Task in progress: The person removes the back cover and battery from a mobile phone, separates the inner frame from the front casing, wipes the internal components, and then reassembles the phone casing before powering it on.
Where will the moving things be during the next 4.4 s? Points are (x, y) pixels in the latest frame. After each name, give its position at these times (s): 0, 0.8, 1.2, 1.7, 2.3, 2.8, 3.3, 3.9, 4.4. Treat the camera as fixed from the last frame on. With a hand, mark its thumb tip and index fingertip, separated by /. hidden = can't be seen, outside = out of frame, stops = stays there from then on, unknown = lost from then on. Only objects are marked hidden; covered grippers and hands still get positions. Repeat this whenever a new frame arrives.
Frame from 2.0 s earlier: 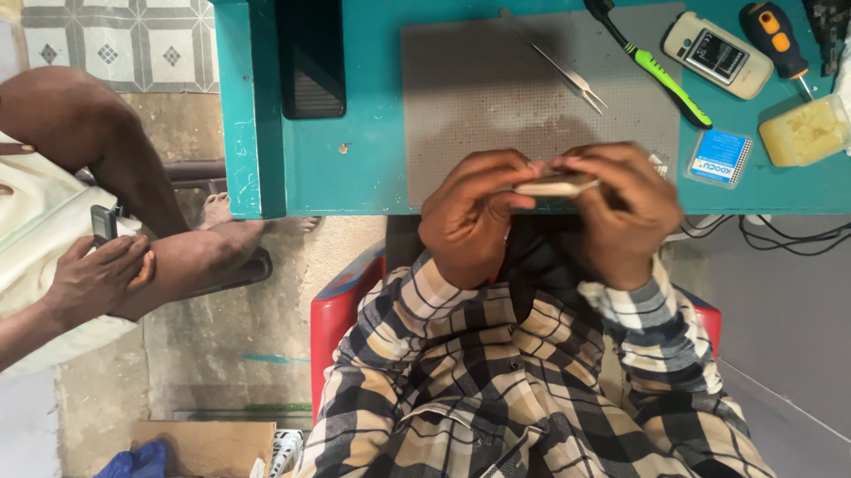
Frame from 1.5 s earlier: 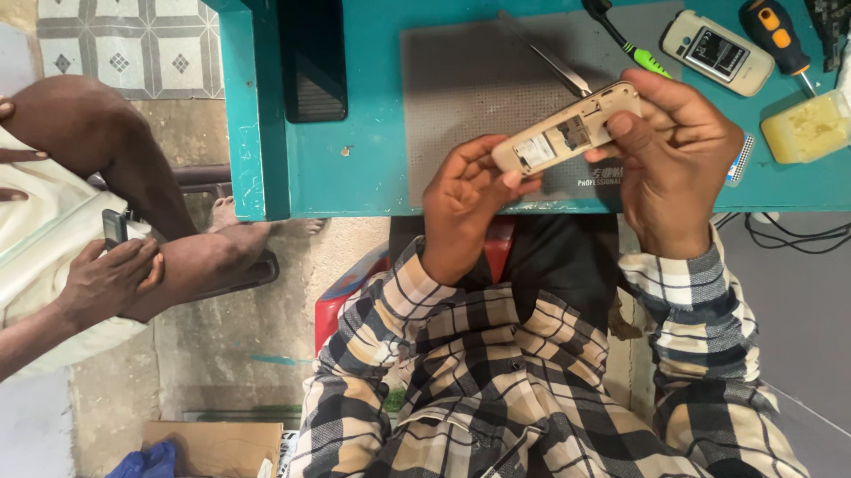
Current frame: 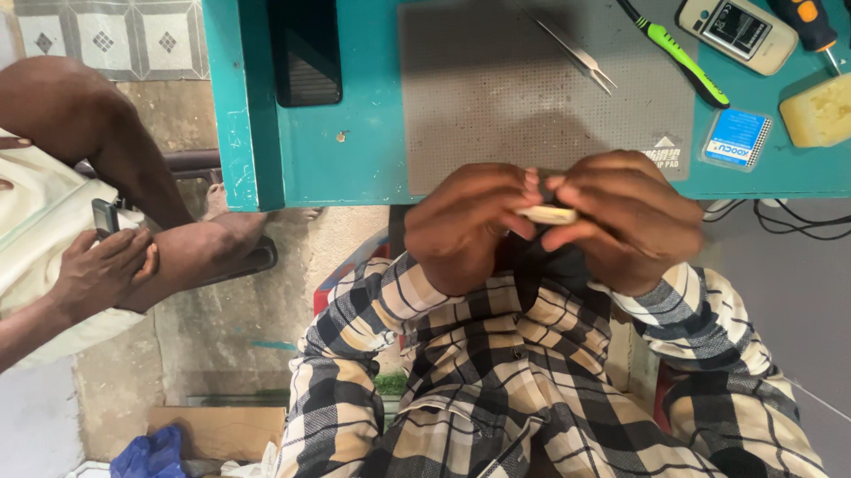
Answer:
gold keypad mobile phone: (548, 214) (536, 174) (535, 165) (516, 148) (513, 126) (451, 105) (447, 121) (457, 122) (467, 128)
black and silver phone battery: (738, 28) (738, 28) (738, 28) (738, 28) (738, 28) (738, 28) (738, 28) (756, 21) (667, 90)
left hand: (533, 219)/(527, 193) (460, 164)/(481, 143) (492, 144)/(491, 111) (483, 138)/(478, 106) (504, 124)/(485, 81) (427, 98)/(445, 58) (417, 107)/(463, 70) (421, 108)/(474, 71) (424, 115)/(491, 94)
right hand: (535, 239)/(561, 188) (553, 192)/(580, 167) (550, 151)/(531, 172) (548, 175)/(554, 154) (537, 156)/(523, 104) (595, 130)/(592, 119) (741, 75)/(770, 67) (728, 33)/(805, 5) (668, 88)/(668, 78)

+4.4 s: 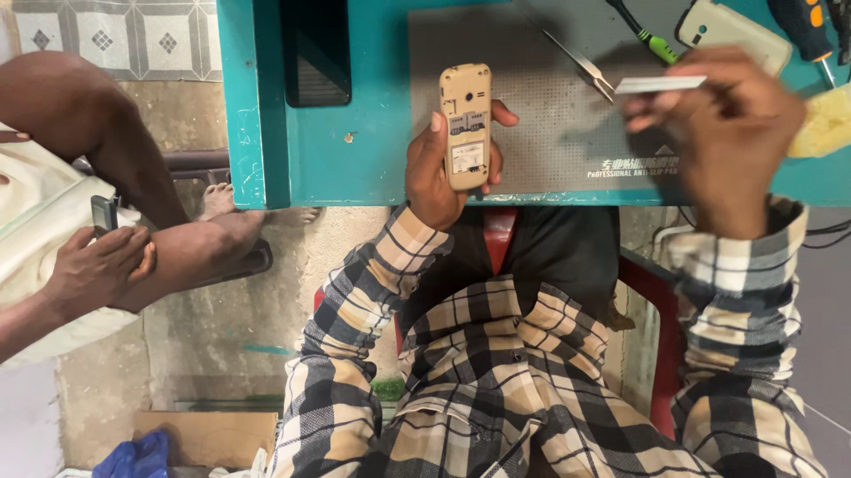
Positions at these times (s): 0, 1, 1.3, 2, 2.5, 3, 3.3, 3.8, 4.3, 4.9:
gold keypad mobile phone: (467, 126) (481, 121) (483, 122) (481, 124) (485, 122) (497, 128) (511, 136) (509, 132) (501, 110) (492, 119)
black and silver phone battery: (661, 85) (552, 143) (561, 144) (569, 161) (546, 150) (503, 142) (489, 149) (493, 144) (499, 134) (504, 124)
left hand: (425, 112)/(491, 93) (444, 115)/(501, 93) (447, 117)/(503, 92) (446, 118)/(501, 95) (450, 120)/(502, 100) (467, 128)/(517, 117) (491, 139)/(524, 120) (486, 130)/(521, 109) (500, 136)/(512, 88) (491, 123)/(496, 69)
right hand: (664, 90)/(664, 80) (569, 141)/(565, 118) (572, 141)/(566, 119) (564, 172)/(578, 109) (563, 158)/(568, 140) (524, 158)/(520, 132) (521, 163)/(518, 125) (516, 167)/(505, 139) (498, 166)/(510, 120) (760, 87)/(749, 63)

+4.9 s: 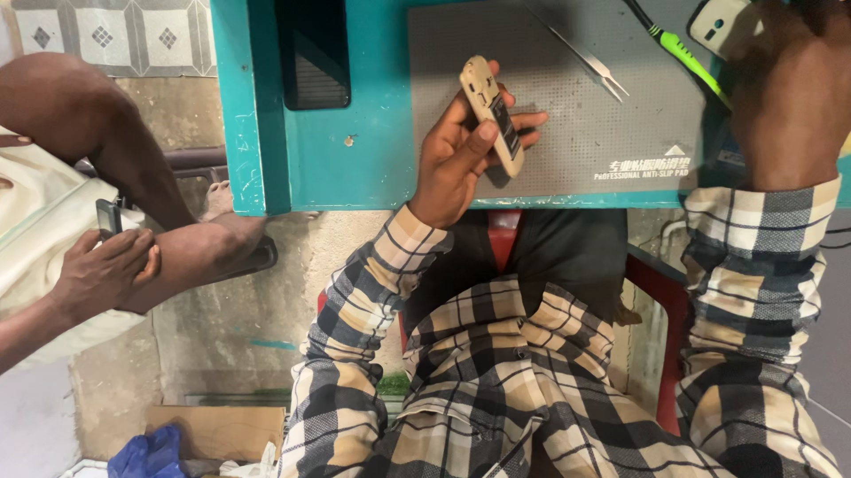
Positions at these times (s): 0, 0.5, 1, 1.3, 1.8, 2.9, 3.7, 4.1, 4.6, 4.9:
gold keypad mobile phone: (492, 117) (507, 127) (491, 117) (492, 124) (502, 133) (505, 143) (512, 127) (530, 127) (530, 138) (528, 138)
black and silver phone battery: (504, 125) (520, 134) hidden hidden hidden hidden hidden hidden hidden hidden
gold phone back cover: (729, 27) (536, 113) (498, 114) (500, 121) (506, 129) (508, 139) hidden hidden hidden hidden
left hand: (491, 121)/(496, 65) (508, 146)/(510, 78) (512, 156)/(509, 82) (514, 162)/(515, 88) (497, 137)/(500, 87) (479, 137)/(493, 119) (490, 121)/(493, 81) (507, 132)/(517, 115) (507, 140)/(517, 126) (505, 138)/(515, 126)
right hand: (767, 79)/(755, 55) (565, 115)/(557, 95) (511, 172)/(507, 120) (515, 178)/(506, 132) (519, 172)/(516, 123) (522, 181)/(537, 134) (527, 159)/(503, 132) (542, 147)/(510, 131) (539, 163)/(511, 149) (538, 163)/(511, 146)

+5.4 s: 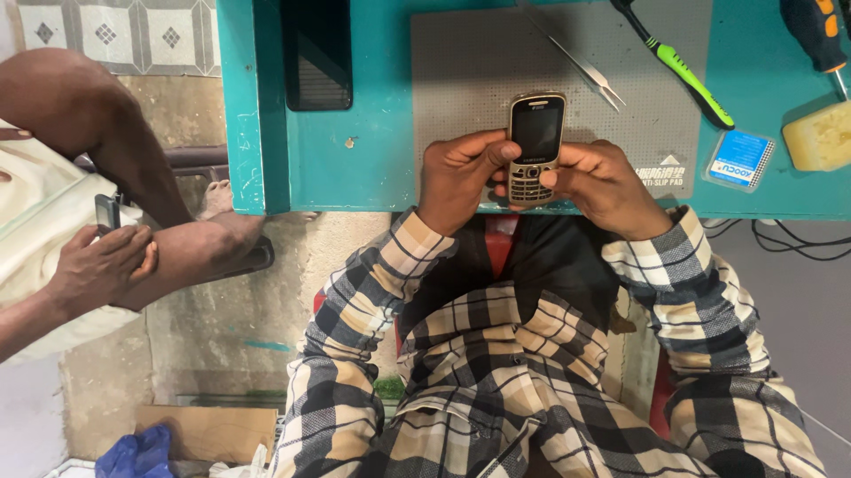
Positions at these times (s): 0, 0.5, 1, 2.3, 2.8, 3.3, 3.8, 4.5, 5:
gold keypad mobile phone: (535, 149) (534, 148) (534, 147) (531, 140) (529, 135) (519, 129) (515, 126) (513, 128) (522, 129)
metal tweezers: (589, 72) (589, 72) (589, 72) (589, 72) (589, 72) (589, 72) (586, 74) (714, 36) (715, 15)
green and black toothbrush: (674, 62) (674, 62) (674, 62) (674, 62) (674, 62) (674, 62) (674, 62) (734, 45) (752, 40)
left hand: (511, 150)/(522, 137) (512, 150)/(520, 136) (511, 148)/(521, 136) (510, 141)/(516, 127) (498, 133)/(516, 123) (495, 129)/(510, 120) (492, 128)/(508, 119) (492, 130)/(508, 119) (496, 130)/(517, 120)
right hand: (543, 176)/(517, 159) (539, 172)/(510, 158) (544, 172)/(515, 154) (543, 163)/(512, 147) (542, 156)/(517, 138) (545, 152)/(519, 136) (607, 104)/(615, 99) (714, 92)/(726, 82) (558, 157)/(563, 106)

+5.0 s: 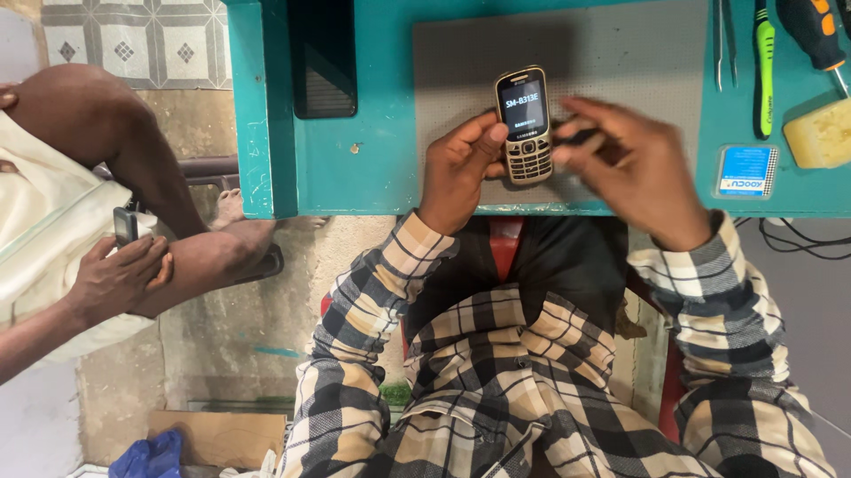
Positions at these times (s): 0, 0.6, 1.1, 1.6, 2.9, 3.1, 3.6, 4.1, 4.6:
gold keypad mobile phone: (525, 126) (530, 77) (529, 53) (525, 61) stops
left hand: (499, 127)/(520, 117) (504, 87)/(521, 58) (500, 68)/(510, 40) (499, 74)/(507, 44) (515, 89)/(513, 48) (514, 88)/(512, 46) stops
right hand: (561, 153)/(566, 102) (527, 115)/(549, 55) (526, 82)/(541, 29) (523, 89)/(537, 40) (533, 91)/(530, 53) (531, 89)/(528, 51) (536, 83)/(527, 42) (536, 84)/(530, 38) (534, 83)/(532, 33)

